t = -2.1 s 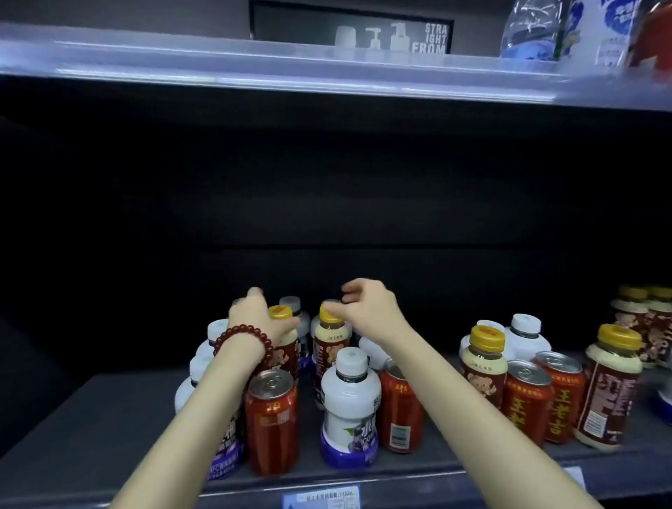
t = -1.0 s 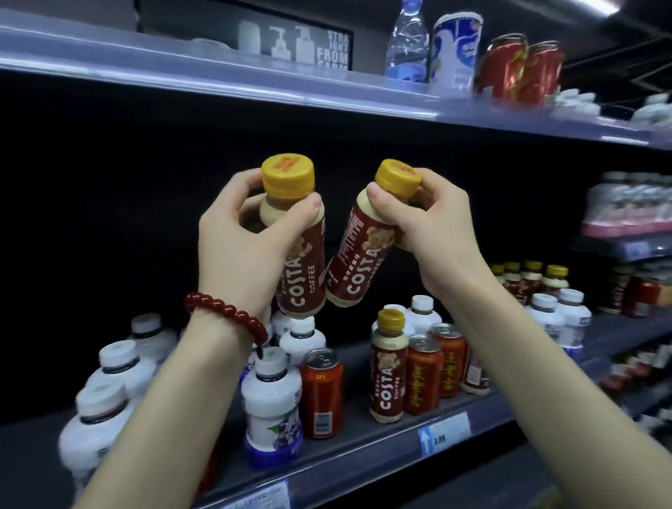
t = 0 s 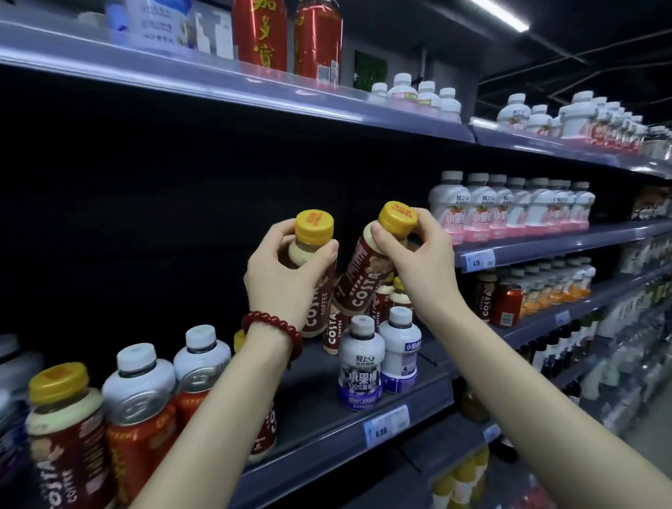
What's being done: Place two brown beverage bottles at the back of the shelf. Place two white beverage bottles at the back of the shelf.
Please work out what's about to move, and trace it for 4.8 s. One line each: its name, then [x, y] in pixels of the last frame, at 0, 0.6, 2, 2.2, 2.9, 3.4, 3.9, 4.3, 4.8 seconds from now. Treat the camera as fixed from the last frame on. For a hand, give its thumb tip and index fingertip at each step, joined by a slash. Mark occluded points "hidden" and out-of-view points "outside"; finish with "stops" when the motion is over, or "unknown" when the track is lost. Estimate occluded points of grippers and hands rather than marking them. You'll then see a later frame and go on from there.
brown Costa coffee bottle with yellow cap: [312, 273] [338, 293] [345, 306] [347, 306] [347, 317] stops
brown Costa coffee bottle with yellow cap: [373, 260] [374, 282] [368, 309] [370, 308] [375, 316] stops
white juice bottle with purple label: [361, 362] [361, 362] [361, 362] [361, 362] [374, 354] [363, 322] hidden hidden outside
white juice bottle with purple label: [399, 349] [399, 349] [399, 349] [399, 349] [403, 344] [384, 307] [52, 375] outside outside
left hand: [337, 241]/[315, 223] [359, 268]/[335, 260] [363, 291]/[344, 289] [367, 296]/[342, 288] [394, 355]/[347, 333] [370, 319]/[321, 296] outside outside outside
right hand: [371, 223]/[382, 217] [366, 255]/[374, 253] [364, 280]/[367, 265] [369, 279]/[369, 267] [391, 364]/[402, 324] [366, 316]/[380, 274] outside/[75, 301] outside outside

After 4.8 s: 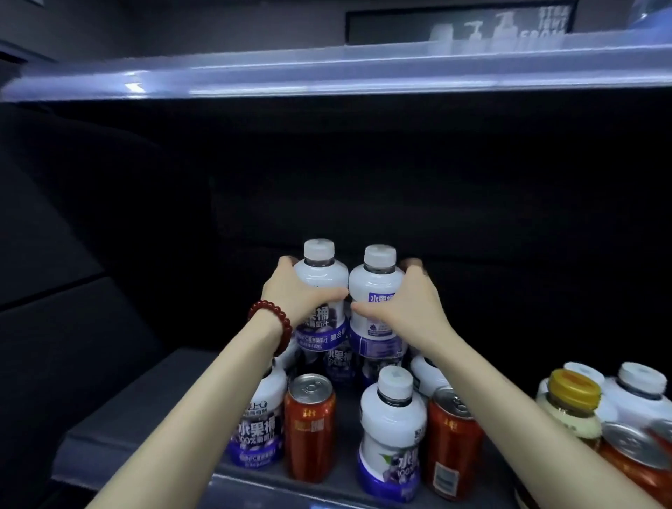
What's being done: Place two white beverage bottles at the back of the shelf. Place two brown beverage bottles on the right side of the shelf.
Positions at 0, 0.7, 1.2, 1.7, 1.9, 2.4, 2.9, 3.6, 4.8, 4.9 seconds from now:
white juice bottle with purple label: [320, 296] [311, 338] [316, 351] [307, 356] [323, 351] stops
white juice bottle with purple label: [378, 302] [374, 357] [373, 361] [369, 374] [376, 364] stops
brown Costa coffee bottle with yellow cap: [567, 415] [567, 415] [567, 415] [567, 415] [567, 415] [567, 415] [567, 415] [567, 415] outside outside
left hand: [351, 287]/[311, 267] [351, 357]/[325, 342] [350, 375]/[336, 335] [343, 356]/[329, 317] [341, 340]/[327, 310] [375, 325]/[377, 304] [452, 363]/[465, 344] [632, 427]/[551, 343] outside outside
right hand: [352, 306]/[391, 272] [354, 370]/[382, 329] [358, 372]/[378, 322] [362, 364]/[380, 347] [362, 365]/[386, 352] [394, 330]/[398, 321] [456, 371]/[452, 360] outside outside outside

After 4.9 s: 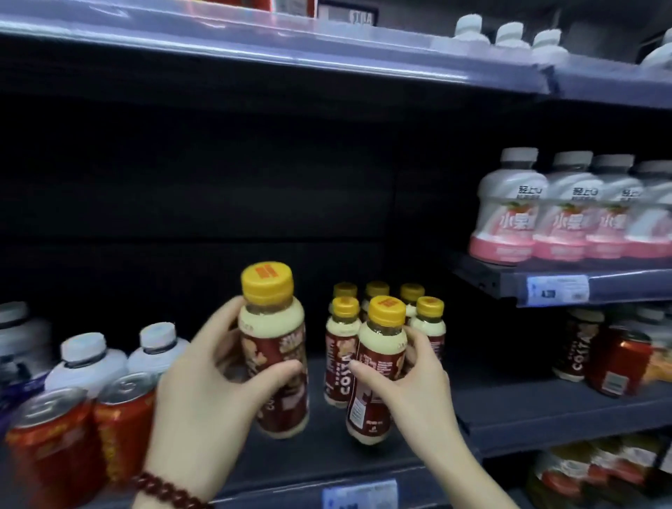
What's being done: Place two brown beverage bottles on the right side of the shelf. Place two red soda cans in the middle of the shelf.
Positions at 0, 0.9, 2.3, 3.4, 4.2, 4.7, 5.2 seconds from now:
brown Costa coffee bottle with yellow cap: [274, 349] [360, 380] hidden hidden [344, 383] stops
brown Costa coffee bottle with yellow cap: [377, 369] [404, 381] hidden hidden [385, 384] stops
red soda can: outside outside outside outside outside outside [7, 444]
red soda can: outside outside outside outside [69, 360] [214, 410] [215, 413]
left hand: [306, 384]/[265, 299] [381, 381]/[350, 337] outside outside outside [8, 476]/outside [11, 492]/[13, 419]
right hand: [349, 371]/[380, 324] [376, 385]/[398, 346] outside outside outside/[77, 318] [168, 427]/[222, 380] [161, 435]/[224, 385]

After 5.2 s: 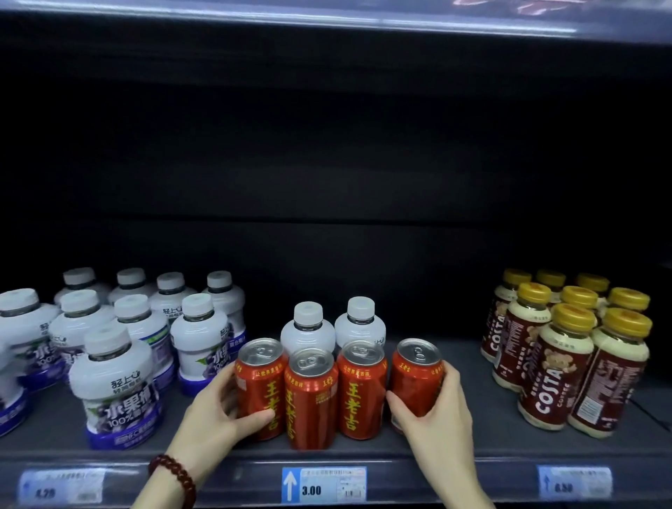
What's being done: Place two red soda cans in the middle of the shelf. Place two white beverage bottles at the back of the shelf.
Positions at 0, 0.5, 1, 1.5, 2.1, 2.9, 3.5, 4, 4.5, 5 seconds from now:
red soda can: [416, 383] [411, 390] [409, 396] stops
white juice bottle with purple label: [308, 332] [308, 332] [308, 332] [310, 330] [310, 331] [164, 233] outside outside outside [19, 392]
white juice bottle with purple label: [360, 325] [360, 325] [360, 325] [357, 324] [358, 325] [279, 228] outside outside [39, 371] [62, 393]
left hand: [272, 428]/[256, 369] [272, 378]/[249, 334] [321, 325]/[293, 295] [323, 335]/[316, 322] [324, 335]/[320, 322] [164, 196]/[151, 176] outside outside outside [33, 352]/[43, 326]
right hand: [383, 397]/[427, 359] [405, 378]/[439, 338] [354, 323]/[365, 307] [347, 323]/[371, 322] [347, 323]/[358, 315] [276, 187]/[294, 184] outside outside/[19, 269] [60, 323]/[76, 327] [74, 343]/[108, 326]

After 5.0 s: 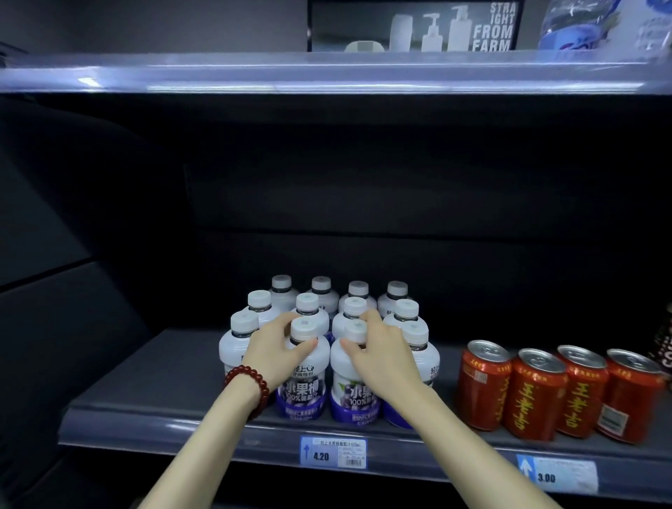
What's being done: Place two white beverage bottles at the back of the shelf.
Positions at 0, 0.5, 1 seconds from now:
left hand: [314, 339]/[309, 319] [312, 332]/[311, 307] [321, 323]/[316, 296]
right hand: [345, 334]/[358, 322] [345, 331]/[354, 318] [355, 321]/[361, 299]

